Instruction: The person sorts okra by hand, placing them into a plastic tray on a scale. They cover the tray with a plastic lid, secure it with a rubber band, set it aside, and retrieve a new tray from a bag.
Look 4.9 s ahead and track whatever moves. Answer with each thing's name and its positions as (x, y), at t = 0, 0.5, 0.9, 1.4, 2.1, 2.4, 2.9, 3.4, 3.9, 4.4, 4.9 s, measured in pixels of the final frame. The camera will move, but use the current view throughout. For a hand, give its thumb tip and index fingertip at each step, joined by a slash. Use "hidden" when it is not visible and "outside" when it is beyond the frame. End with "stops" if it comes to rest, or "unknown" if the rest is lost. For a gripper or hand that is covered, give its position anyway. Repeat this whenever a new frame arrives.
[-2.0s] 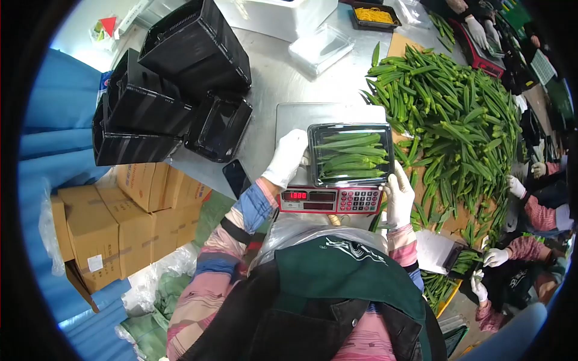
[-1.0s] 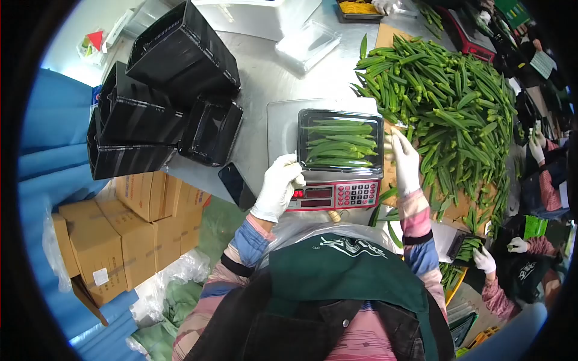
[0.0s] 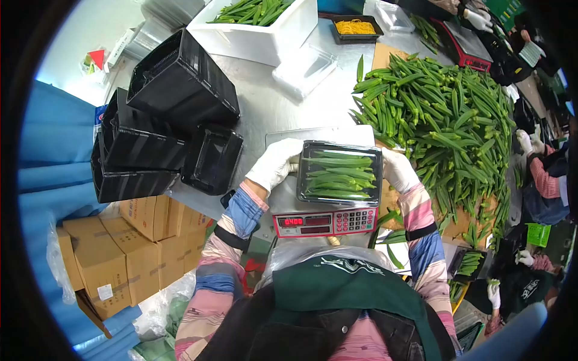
black okra tray with clear lid: (340, 173) (347, 182) (345, 182) (342, 184) (340, 185) (340, 183) (339, 181) (341, 184) (343, 185) (348, 198) (284, 179)
left hand: (296, 145)/(304, 143) (303, 158)/(312, 153) (301, 157)/(307, 159) (302, 163)/(305, 162) (304, 214)/(305, 205) (299, 210)/(304, 198) (300, 204)/(302, 195) (288, 190)/(289, 180) (296, 161)/(305, 161) (309, 184)/(316, 175) (269, 220)/(276, 201)
right hand: (381, 148)/(368, 150) (389, 154)/(378, 154) (383, 153)/(375, 156) (372, 165)/(371, 147) (370, 164)/(371, 146) (370, 164)/(372, 146) (372, 163)/(372, 145) (396, 174)/(395, 163) (388, 197)/(381, 196) (404, 194)/(394, 189) (351, 242)/(354, 237)

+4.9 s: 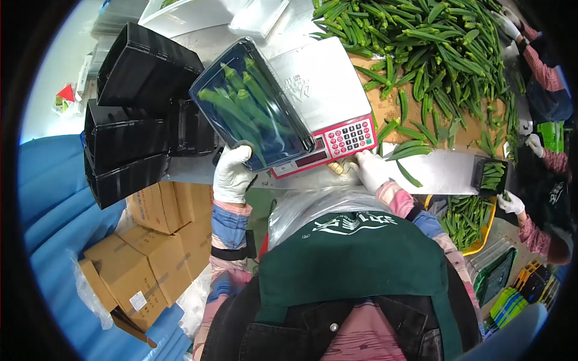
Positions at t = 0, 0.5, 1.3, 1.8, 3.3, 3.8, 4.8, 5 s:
black okra tray with clear lid: (251, 104) (305, 117) (351, 125) (362, 155) outside outside stops
black okra tray: (491, 176) (491, 176) (491, 176) (491, 176) (491, 176) (474, 167) (437, 119) (342, 93)
left hand: (246, 150)/(250, 130) (287, 143)/(293, 128) (313, 152)/(330, 136) (323, 162)/(332, 172) outside outside (242, 102)/(244, 96) (239, 113)/(239, 106)
right hand: (355, 166)/(357, 160) (364, 160)/(367, 156) (367, 151)/(365, 139) (380, 152)/(374, 153) (434, 121)/(428, 112) (471, 167)/(474, 166) (470, 133)/(469, 127) (388, 95)/(389, 92)

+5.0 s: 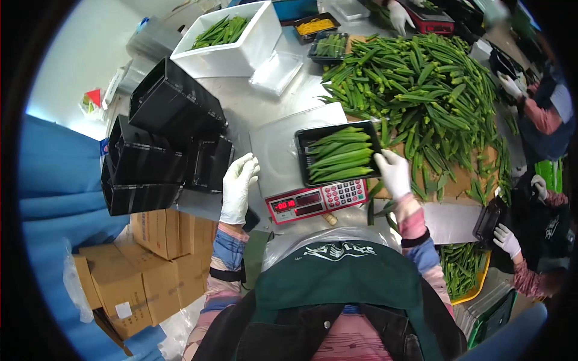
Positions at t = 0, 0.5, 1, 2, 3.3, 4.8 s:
black okra tray: (339, 153) (317, 158) stops
left hand: (251, 163)/(252, 156) (210, 142)/(214, 136) (283, 145)/(279, 128) (319, 161)/(319, 136) (263, 147)/(257, 131) (285, 77)/(285, 73)
right hand: (377, 155)/(379, 152) (396, 178)/(393, 177) (369, 169)/(367, 165) (427, 148)/(432, 145) (363, 147)/(361, 139) (389, 183)/(388, 181)

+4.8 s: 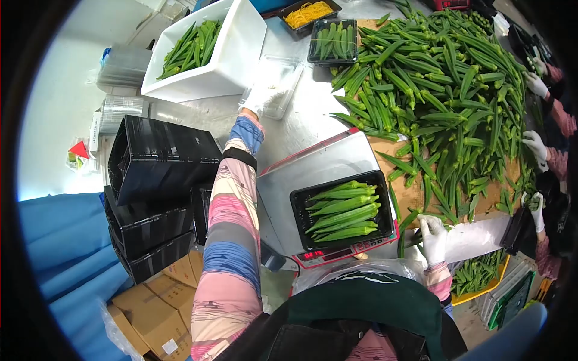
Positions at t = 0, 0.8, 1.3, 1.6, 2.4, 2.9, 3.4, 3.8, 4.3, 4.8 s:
clear plastic lid: (275, 86) (272, 82) (276, 86) (273, 96) (339, 244) (333, 238) (336, 225) (332, 230) (339, 216) (339, 215)
left hand: (284, 90)/(282, 83) (297, 85)/(293, 82) (272, 82)/(263, 75) (270, 85)/(262, 79) (325, 238)/(330, 232) (294, 239)/(270, 212) (302, 215)/(282, 190) (284, 220)/(264, 195) (301, 205)/(291, 184) (293, 211)/(281, 190)
right hand: (422, 222)/(421, 218) (425, 224)/(424, 219) (423, 228)/(422, 224) (422, 231)/(421, 226) (384, 262)/(399, 213) (381, 228)/(390, 197) (381, 214)/(391, 185) (370, 222)/(384, 190) (384, 210)/(388, 186) (391, 211)/(397, 186)

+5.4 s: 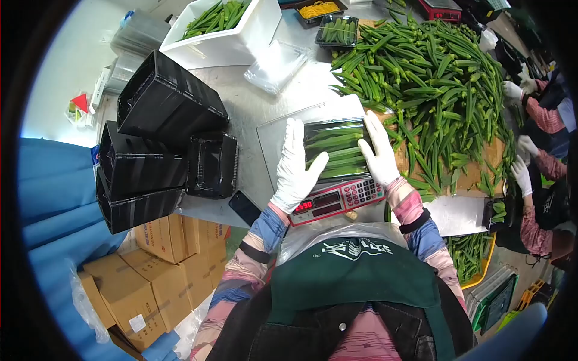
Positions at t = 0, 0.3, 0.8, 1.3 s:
left hand: (320, 155)/(297, 123) (295, 182)/(292, 171) (295, 175)/(298, 175) (292, 186)/(295, 186)
right hand: (361, 144)/(368, 116) (385, 170)/(381, 162) (381, 168)/(374, 164) (391, 167)/(383, 168)

